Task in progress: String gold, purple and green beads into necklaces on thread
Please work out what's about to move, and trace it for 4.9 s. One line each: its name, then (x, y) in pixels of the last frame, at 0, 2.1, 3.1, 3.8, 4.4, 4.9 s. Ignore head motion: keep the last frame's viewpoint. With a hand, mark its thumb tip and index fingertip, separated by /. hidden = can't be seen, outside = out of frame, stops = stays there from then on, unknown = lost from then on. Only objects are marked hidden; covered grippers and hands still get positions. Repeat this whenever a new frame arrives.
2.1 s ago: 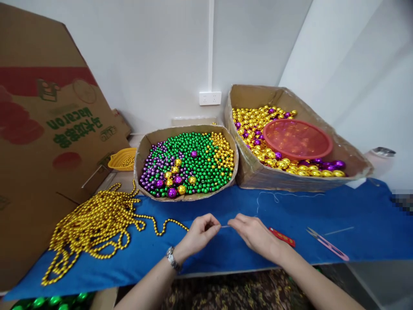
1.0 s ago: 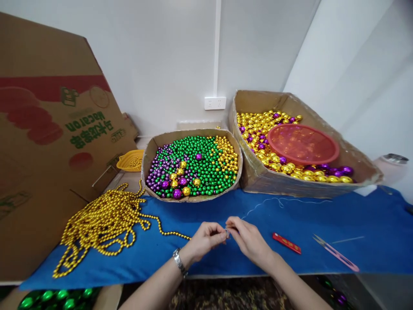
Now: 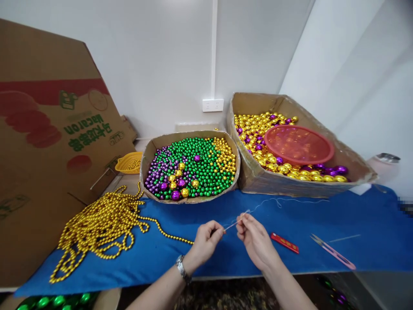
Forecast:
long gold bead strand: (103, 226) (112, 225) (123, 218) (119, 221) (119, 221) (112, 225)
short gold bead strand: (166, 235) (201, 212) (221, 256) (224, 257) (226, 256) (234, 220)
thin white thread: (252, 209) (282, 208) (279, 214) (276, 217) (276, 217) (273, 219)
left hand: (224, 228)/(226, 235) (158, 202)/(159, 203) (187, 260)/(191, 258) (179, 259)/(181, 259) (177, 260)/(182, 261) (195, 232)/(193, 237)
right hand: (241, 217)/(236, 221) (250, 222)/(250, 223) (267, 247)/(269, 253) (267, 252)/(268, 253) (267, 252)/(268, 252) (216, 232)/(209, 219)

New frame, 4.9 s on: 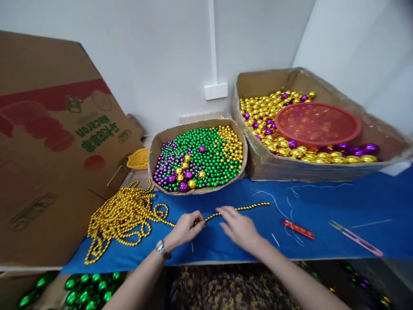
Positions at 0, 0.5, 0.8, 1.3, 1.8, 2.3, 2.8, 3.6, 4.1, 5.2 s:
long gold bead strand: (121, 217) (118, 213) (133, 205) (118, 213) (118, 214) (119, 215) (128, 210) stops
short gold bead strand: (242, 208) (255, 201) (289, 192) (289, 192) (289, 192) (294, 192) (289, 193) (295, 199) (297, 198) (283, 200)
thin white thread: (284, 207) (210, 207) (219, 207) (222, 204) (210, 206) (239, 196) (270, 229) (382, 292) (377, 281) (264, 192)
pink thread snips: (358, 240) (358, 240) (358, 240) (331, 222) (236, 205) (263, 195) (293, 245) outside (402, 302) (333, 235)
left hand: (203, 222)/(202, 225) (178, 214)/(176, 219) (180, 208)/(178, 211) (186, 209)/(184, 213) (185, 208)/(183, 213) (194, 206)/(196, 205) (249, 219)/(255, 217) (356, 266)/(353, 269) (367, 272)/(362, 273) (264, 192)/(262, 195)
right hand: (224, 221)/(217, 209) (274, 196)/(273, 190) (327, 198)/(329, 191) (338, 226)/(322, 217) (232, 209)/(233, 202) (264, 198)/(264, 192) (302, 242)/(297, 245) outside (395, 297)/(391, 294) (336, 226)/(337, 218)

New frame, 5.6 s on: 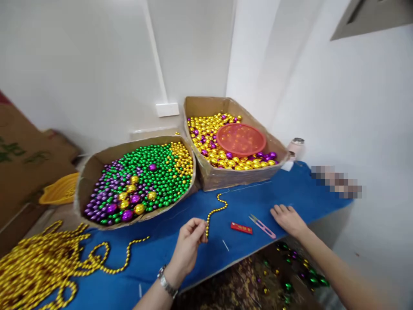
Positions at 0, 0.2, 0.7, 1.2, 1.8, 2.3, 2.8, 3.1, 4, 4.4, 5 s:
short gold bead strand: (216, 210) (210, 211) (211, 211) (210, 211) (211, 211) (212, 211) (212, 211) (212, 211) (213, 208) (244, 196) (242, 200)
thin white thread: (206, 224) (202, 227) (200, 232) (200, 232) (201, 232) (201, 232) (201, 232) (203, 234) (203, 193) (211, 192) (203, 237)
long beading needle: (263, 216) (253, 221) (208, 234) (207, 236) (207, 236) (208, 236) (208, 237) (207, 239) (222, 172) (250, 115) (203, 202)
left hand: (204, 222)/(205, 228) (202, 225)/(204, 231) (200, 231)/(201, 236) (199, 232)/(201, 236) (200, 233)/(202, 237) (201, 233)/(201, 236) (201, 233)/(203, 236) (203, 232)/(205, 232) (189, 194)/(190, 198) (198, 217)/(202, 218) (160, 199)/(165, 201)
right hand: (272, 213)/(271, 211) (255, 212)/(250, 210) (213, 241)/(208, 241) (210, 240)/(204, 240) (209, 241)/(203, 242) (211, 240)/(205, 242) (210, 241)/(203, 242) (209, 242)/(203, 244) (228, 176)/(225, 180) (236, 122)/(238, 133) (200, 210)/(195, 208)

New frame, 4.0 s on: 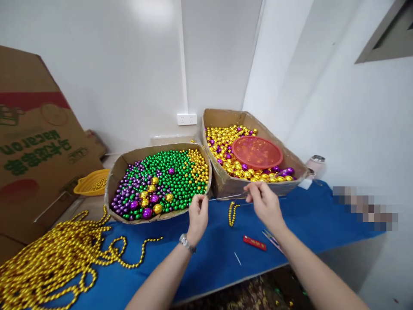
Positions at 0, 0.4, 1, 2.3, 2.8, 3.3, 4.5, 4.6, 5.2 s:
short gold bead strand: (232, 215) (264, 207) (264, 214) stops
thin white thread: (223, 199) (230, 199) (222, 241) (231, 222) (233, 221) (233, 223) stops
long beading needle: (242, 181) (274, 129) (219, 208) (195, 218) (201, 214) (197, 217) (192, 222) (193, 224) (194, 227)
small green bead: hidden hidden hidden (181, 203) (209, 225) (204, 227) (201, 232) stops
large gold bead: (169, 197) (169, 197) (169, 197) (169, 197) (169, 197) (170, 198) (175, 207) (179, 209) (181, 215)
left hand: (209, 199)/(209, 203) (213, 223)/(217, 225) (180, 200)/(184, 203) (178, 199)/(180, 198) (168, 191)/(170, 187) (171, 197)/(172, 191) (178, 205)/(177, 201) (181, 207)/(179, 203) (186, 215)/(181, 210)
right hand: (250, 185)/(246, 189) (262, 135)/(262, 146) (220, 215)/(214, 213) (209, 235)/(202, 231) (213, 232)/(208, 229) (209, 233)/(204, 230) (207, 238)/(202, 235) stops

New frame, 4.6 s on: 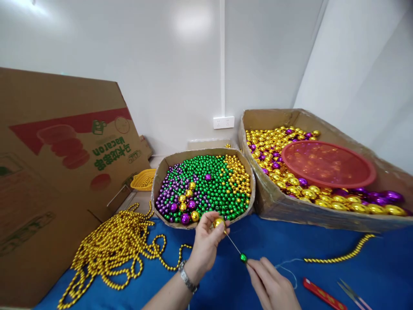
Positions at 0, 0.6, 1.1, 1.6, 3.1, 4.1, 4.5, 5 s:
long beading needle: (234, 245) (235, 248) (238, 254) (239, 253) (233, 240) (246, 257) hidden hidden
large gold bead: (219, 224) (221, 231) (223, 236) (232, 245) (239, 248) hidden hidden hidden
left hand: (222, 223)/(219, 216) (228, 234)/(222, 225) (233, 243)/(223, 228) (237, 248)/(231, 229) (219, 219)/(221, 217) (240, 261)/(245, 258) unknown
right hand: (253, 269)/(244, 262) (256, 274)/(247, 266) (256, 276)/(247, 267) (257, 274)/(248, 265) (260, 275)/(251, 266) (255, 268)/(244, 254) unknown

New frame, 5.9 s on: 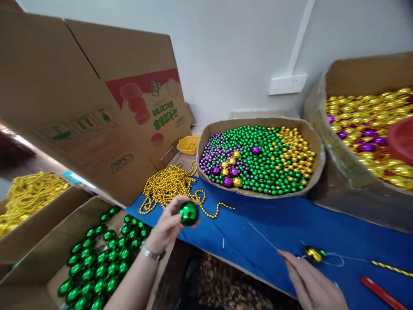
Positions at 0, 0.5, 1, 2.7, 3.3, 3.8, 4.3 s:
thin white thread: (345, 258) (371, 266) (372, 267) hidden (393, 271) (390, 271) (378, 267)
long beading needle: (263, 237) (273, 240) (276, 242) hidden (303, 213) (290, 215) (300, 243)
extra-large green bead: (188, 214) (251, 210) (249, 208) hidden (319, 238) (306, 236) (291, 238)
small gold bead: hidden hidden hidden hidden (292, 174) (283, 196) (289, 222)
left hand: (181, 215)/(188, 201) (251, 206)/(245, 201) (253, 208)/(242, 198) (283, 170)/(287, 167) (294, 172)/(295, 171) (282, 193)/(282, 190) (289, 218)/(283, 211)
right hand: (289, 269)/(278, 251) (307, 281)/(292, 264) (309, 285)/(296, 265) unknown

